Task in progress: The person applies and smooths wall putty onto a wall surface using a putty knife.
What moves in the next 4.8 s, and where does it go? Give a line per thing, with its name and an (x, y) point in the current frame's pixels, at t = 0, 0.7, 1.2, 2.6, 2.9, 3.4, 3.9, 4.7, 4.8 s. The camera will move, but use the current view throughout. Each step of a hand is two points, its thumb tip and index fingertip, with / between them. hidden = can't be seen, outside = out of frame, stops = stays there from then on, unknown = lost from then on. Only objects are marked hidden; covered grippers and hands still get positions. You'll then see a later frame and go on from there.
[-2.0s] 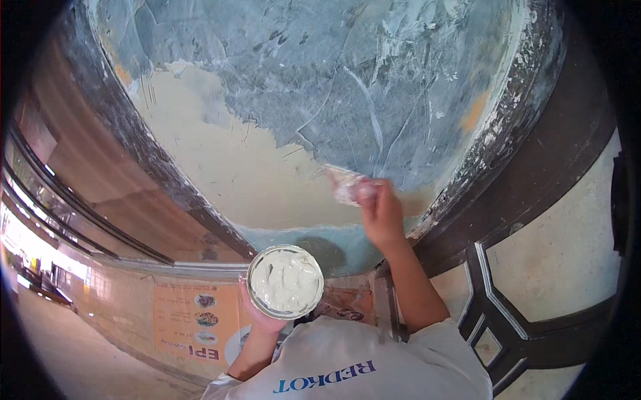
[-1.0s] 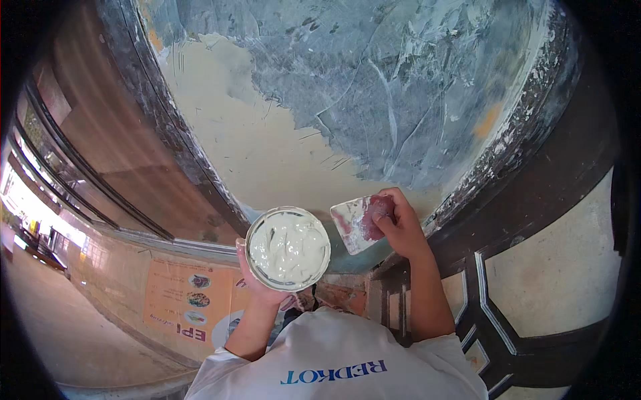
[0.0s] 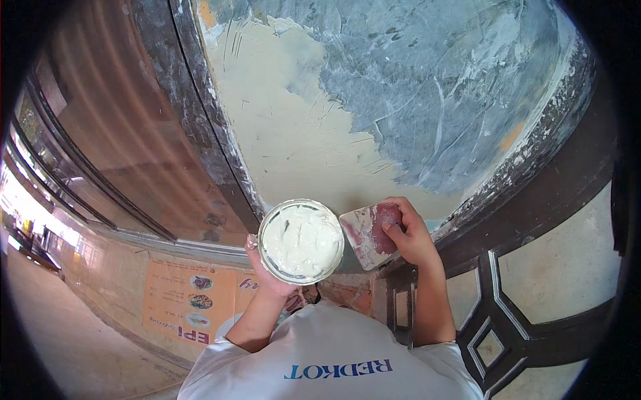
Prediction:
round tub of white putty: (301, 242) (303, 245) (294, 241) (306, 252) (300, 251) (300, 255) (297, 246) (302, 251) (301, 251)
red putty scraper: (371, 234) (372, 238) (359, 243) (309, 223) (301, 235) (294, 241) (302, 219) (300, 226) (299, 225)
left hand: (249, 235)/(287, 214) (256, 240)/(290, 220) (256, 255)/(279, 227) (274, 260)/(294, 238) (268, 257)/(289, 237) (264, 255)/(291, 241) (260, 248)/(286, 229) stops
right hand: (385, 225)/(383, 204) (386, 225)/(383, 203) (374, 228)/(364, 220) (329, 232)/(313, 218) (319, 242)/(303, 229) (315, 255)/(295, 241) (316, 218)/(301, 205) (320, 224)/(311, 204) (321, 223)/(312, 202)

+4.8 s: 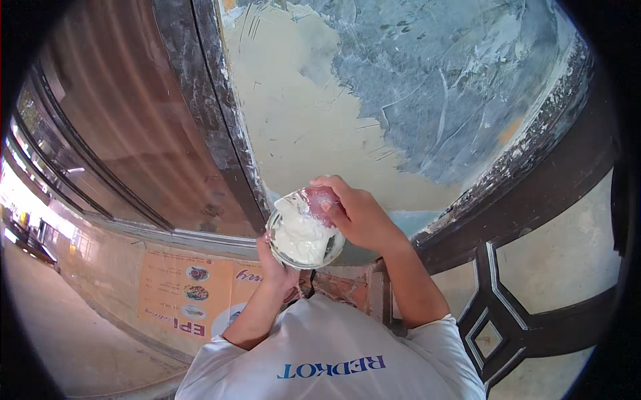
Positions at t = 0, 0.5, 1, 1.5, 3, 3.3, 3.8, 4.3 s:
round tub of white putty: (304, 236) (299, 227) (298, 227) (299, 228) (289, 216) (294, 224) (295, 224) (302, 224)
red putty scraper: (306, 207) (315, 203) (335, 201) (322, 203) (324, 206) (328, 202) (376, 192) (365, 198)
left hand: (267, 230)/(292, 214) (253, 221)/(284, 202) (250, 223)/(282, 203) (251, 225)/(283, 204) (242, 228)/(274, 199) (244, 232)/(278, 206) (242, 230)/(277, 205) (256, 233)/(287, 210)
right hand: (328, 206)/(319, 185) (344, 206)/(335, 195) (364, 200)/(356, 192) (349, 203)/(342, 195) (347, 225)/(342, 218) (346, 225)/(342, 213) (384, 202)/(382, 193) (382, 208)/(377, 196)

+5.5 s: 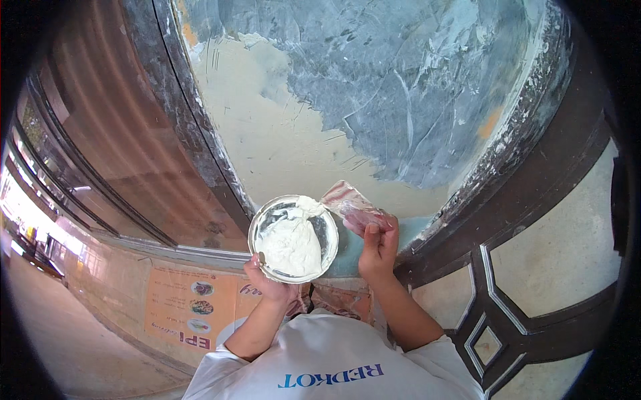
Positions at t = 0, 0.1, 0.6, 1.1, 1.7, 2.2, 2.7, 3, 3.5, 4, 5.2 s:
round tub of white putty: (293, 239) (296, 239) (298, 242) (298, 246) (281, 236) (270, 223) (271, 221) (284, 229) (287, 233) (291, 236) (311, 250)
red putty scraper: (354, 209) (351, 213) (378, 215) (373, 233) (333, 216) (312, 204) (315, 184) (304, 182) (320, 199) (335, 199) (393, 207)
left hand: (250, 254)/(274, 226) (253, 255)/(277, 227) (256, 259)/(279, 231) (262, 272)/(275, 239) (253, 269)/(257, 234) (242, 252)/(250, 222) (237, 241)/(252, 215) (244, 235)/(266, 216) (245, 238)/(273, 218) (246, 239)/(275, 220) (269, 256)/(293, 234)
right hand: (368, 225)/(367, 208) (365, 228)/(366, 212) (390, 220)/(389, 214) (388, 231)/(386, 218) (356, 235)/(345, 220) (324, 231)/(311, 215) (313, 215)/(306, 207) (310, 212)/(306, 204) (319, 196)/(318, 174) (337, 192)/(339, 171) (399, 210)/(401, 202)

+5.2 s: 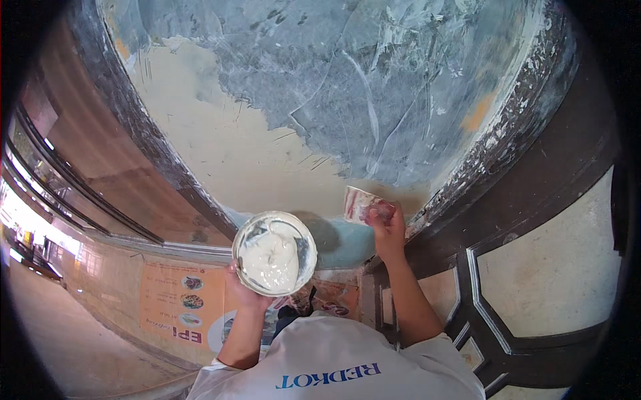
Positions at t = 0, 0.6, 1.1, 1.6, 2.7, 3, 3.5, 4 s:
round tub of white putty: (274, 254) (278, 261) (249, 253) hidden (227, 260) (235, 260) (249, 259) (255, 260)
red putty scraper: (367, 207) (366, 193) (372, 205) (363, 204) (371, 205) (370, 205) (352, 198) (366, 201)
left hand: (229, 261)/(256, 237) (234, 265)/(262, 246) (208, 251)/(241, 235) unknown
right hand: (372, 210)/(376, 201) (372, 198)/(377, 193) (382, 208)/(386, 206) (371, 206)/(374, 204) (377, 205)/(380, 202) (379, 207)/(382, 205) (358, 198)/(373, 193) (375, 203)/(387, 200)

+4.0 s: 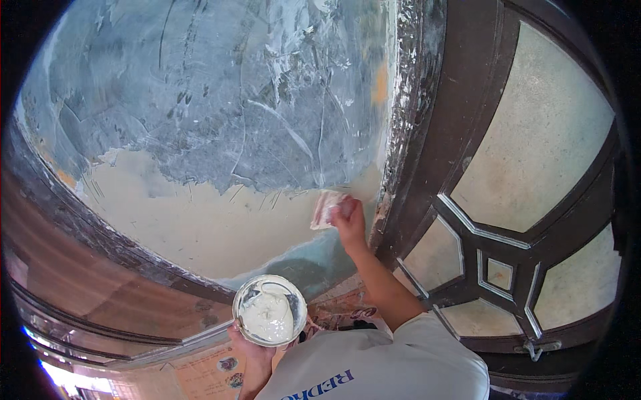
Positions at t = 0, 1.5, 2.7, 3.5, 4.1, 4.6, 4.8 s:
round tub of white putty: (269, 310) hidden (274, 312) (271, 315) (265, 321) stops
red putty scraper: (330, 210) (345, 209) (360, 218) (326, 215) (331, 188) (295, 200) (281, 209)
right hand: (339, 207)/(348, 198) (355, 206)/(356, 203) (366, 216)/(370, 213) (330, 212)/(340, 203) (327, 189)/(341, 185) (300, 202)/(312, 189) (289, 210)/(299, 194)

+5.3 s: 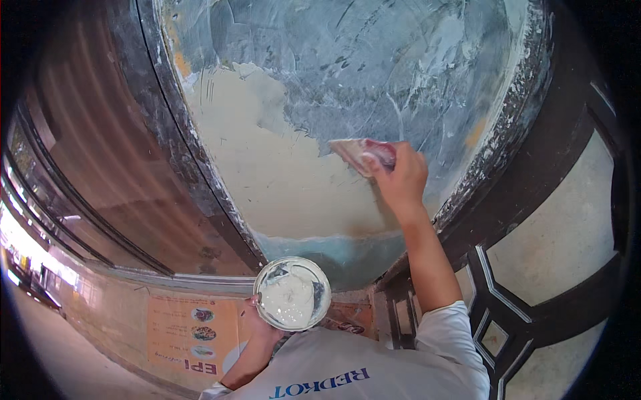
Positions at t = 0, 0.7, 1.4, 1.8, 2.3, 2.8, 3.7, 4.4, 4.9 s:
round tub of white putty: (292, 294) (314, 294) (319, 275) (310, 273) (279, 267) (258, 266) (244, 254) (238, 255) (252, 259)
red putty scraper: (365, 156) (374, 103) (374, 237) (357, 234) (331, 240) (327, 131) (369, 109) (360, 110) (371, 116)
left hand: (253, 297)/(278, 278) (275, 302)/(298, 281) (281, 289)/(297, 265) (270, 286)/(287, 260) (240, 277)/(264, 254) (215, 269)/(241, 248) (204, 252)/(234, 234) (199, 252)/(227, 236) (213, 256)/(240, 240)
right hand: (366, 160)/(385, 152) (368, 117)/(385, 104) (381, 226)/(376, 212) (365, 231)/(357, 212) (339, 239)/(342, 223) (334, 132)/(353, 118) (361, 113)/(383, 107) (357, 109)/(381, 102) (373, 116)/(393, 109)

